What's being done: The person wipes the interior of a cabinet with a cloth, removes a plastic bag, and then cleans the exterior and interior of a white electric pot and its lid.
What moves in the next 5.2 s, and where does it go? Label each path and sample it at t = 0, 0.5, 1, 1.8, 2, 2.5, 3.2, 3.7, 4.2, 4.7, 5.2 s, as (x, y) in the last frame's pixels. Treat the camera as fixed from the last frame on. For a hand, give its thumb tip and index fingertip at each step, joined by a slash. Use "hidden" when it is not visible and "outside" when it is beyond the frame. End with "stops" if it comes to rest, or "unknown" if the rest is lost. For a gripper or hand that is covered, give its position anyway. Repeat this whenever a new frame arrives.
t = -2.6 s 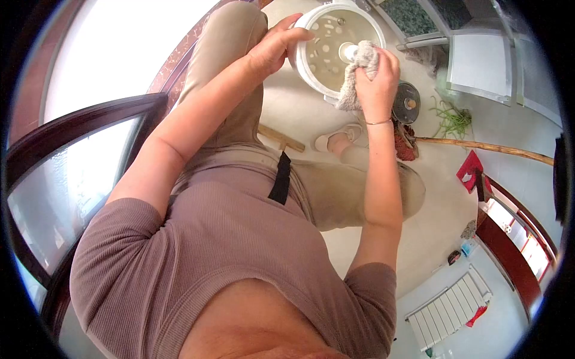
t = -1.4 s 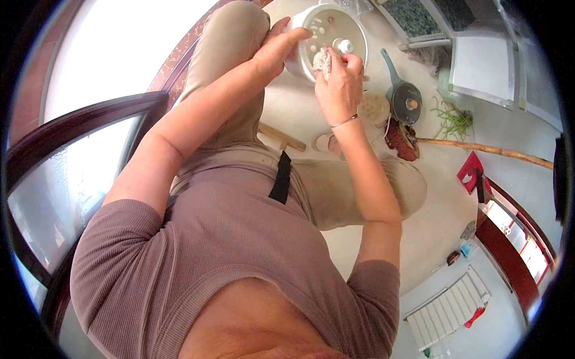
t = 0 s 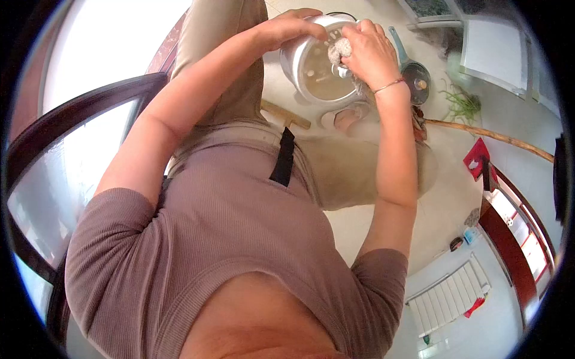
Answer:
white electric pot with glass lid: (323, 59) (337, 44) (337, 33) (336, 18) (349, 26) (350, 62) (353, 43) (328, 74) (320, 92) (321, 93) (325, 70)
beige cleaning cloth: (340, 52) (366, 44) (324, 49) (345, 53) (398, 51) (368, 30) (394, 64) (378, 70) (386, 105) (403, 101) (396, 107)
left hand: (324, 35)/(327, 20) (317, 11)/(320, 15) (325, 17)/outside outside outside (329, 31)/(338, 19) (320, 17)/outside (319, 42)/(336, 24) (324, 50)/(345, 41) (335, 36)/(355, 39) outside/(360, 5)
right hand: (348, 49)/(347, 32) (365, 51)/(369, 38) (336, 48)/(339, 40) (359, 53)/(361, 41) (408, 48)/(412, 38) (375, 20)/(386, 6) (407, 49)/(402, 38) (377, 48)/(361, 28) (388, 91)/(371, 65) (409, 88)/(396, 75) (417, 87)/(390, 63)

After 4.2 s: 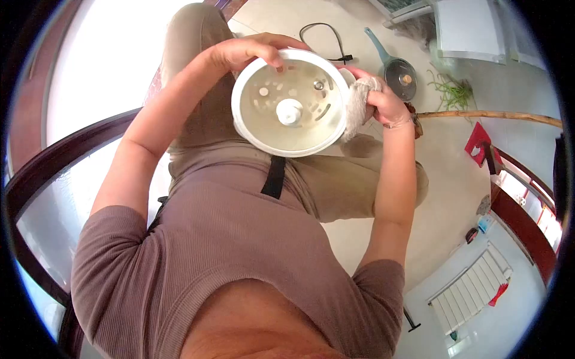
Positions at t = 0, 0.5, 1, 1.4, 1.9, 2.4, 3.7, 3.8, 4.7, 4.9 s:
white electric pot with glass lid: (291, 102) (288, 103) (286, 81) (343, 21) (333, 23) (319, 48) (319, 86) (321, 94) (320, 86) (320, 85)
beige cleaning cloth: (358, 103) (373, 95) (367, 103) (362, 93) (346, 87) (394, 73) (355, 52) (319, 47) (326, 44) (346, 43)
left hand: (282, 63)/(308, 49) (279, 47)/(308, 45) outside/(307, 12) (271, 31)/(297, 16) (303, 44)/(294, 16) (286, 58)/(280, 31) (296, 88)/(287, 53) (299, 94)/(286, 56) (299, 88)/(283, 48) (298, 88)/(282, 48)
right hand: (357, 88)/(337, 67) (376, 81)/(361, 72) (381, 77)/(352, 61) (406, 75)/(386, 53) (380, 68)/(365, 53) (416, 67)/(412, 56) (358, 51)/(369, 45) (328, 48)/(337, 41) (335, 44)/(342, 38) (348, 41)/(354, 37)

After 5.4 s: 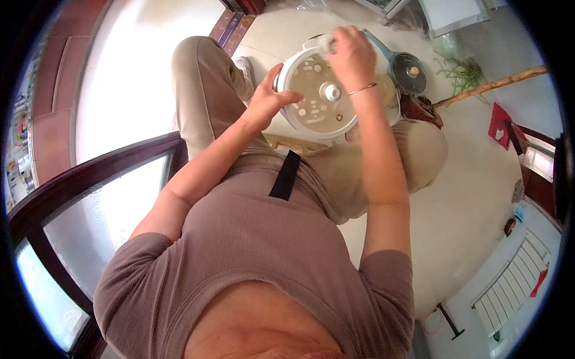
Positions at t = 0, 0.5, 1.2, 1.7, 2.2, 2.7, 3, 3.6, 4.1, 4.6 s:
white electric pot with glass lid: (322, 92) (315, 80) (319, 83) (299, 65) (323, 104) (297, 66) (308, 83) (311, 79) (312, 53) (319, 57)
beige cleaning cloth: (325, 44) (343, 46) (349, 50) (353, 67) (344, 41) (345, 73) (332, 50) (365, 38) (361, 62) (380, 42)
left hand: (299, 94)/(284, 65) (294, 86)/(282, 60) (295, 88)/(285, 60) (271, 69)/(269, 49) (290, 100)/(295, 70) (266, 68)/(268, 50) (281, 88)/(280, 63) (272, 70)/(284, 69) (272, 51)/(292, 51) (270, 58)/(292, 54)
right hand: (330, 43)/(333, 38) (342, 43)/(348, 38) (348, 46)/(355, 39) (349, 61)/(357, 53) (344, 42)/(355, 31) (345, 74)/(349, 63) (338, 52)/(340, 42) (358, 42)/(360, 34) (354, 68)/(368, 58) (374, 42)/(387, 36)

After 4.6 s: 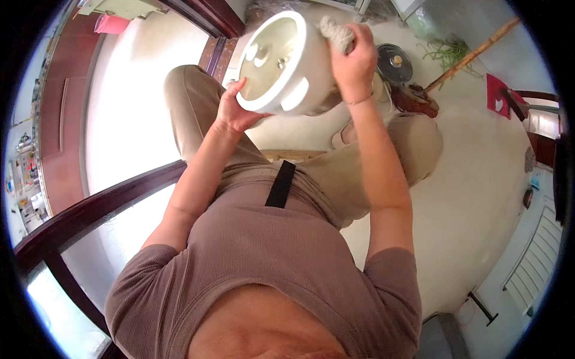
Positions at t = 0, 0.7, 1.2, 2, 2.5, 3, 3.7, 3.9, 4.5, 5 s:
white electric pot with glass lid: (289, 65) (287, 74) (267, 85) (277, 30) (260, 29) (272, 32) (277, 47) (268, 38) (274, 32) (268, 33)
beige cleaning cloth: (337, 35) (352, 36) (325, 94) (310, 74) (330, 59) (285, 55) (326, 56) (289, 54) (275, 70) (296, 47)
left hand: (243, 75)/(266, 67) (241, 74)/(257, 69) (238, 61)/(247, 48) (260, 51)/(269, 47) (239, 44)/(248, 42) (255, 46)/(258, 42) (260, 62)/(253, 55) (257, 55)/(250, 49) (262, 48)/(252, 39) (252, 52)/(263, 48)
right hand: (331, 37)/(341, 26) (333, 30)/(336, 29) (307, 69)/(299, 61) (301, 47)/(319, 40) (343, 33)/(345, 28) (287, 59)/(288, 48) (324, 39)/(325, 28) (294, 57)/(291, 51) (281, 72)/(275, 68) (305, 53)/(298, 43)

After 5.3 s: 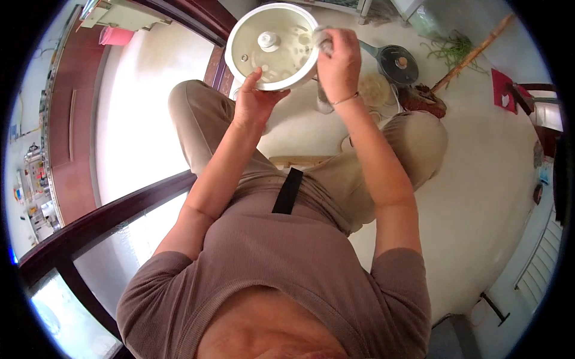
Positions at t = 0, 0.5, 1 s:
white electric pot with glass lid: (273, 47) (271, 47) (290, 60)
beige cleaning cloth: (322, 41) (343, 53) (341, 30)
left hand: (261, 68)/(270, 64) (247, 68)/(264, 62) (258, 76)/(277, 70)
right hand: (326, 43)/(328, 31) (350, 32)/(356, 25) (335, 30)/(335, 21)

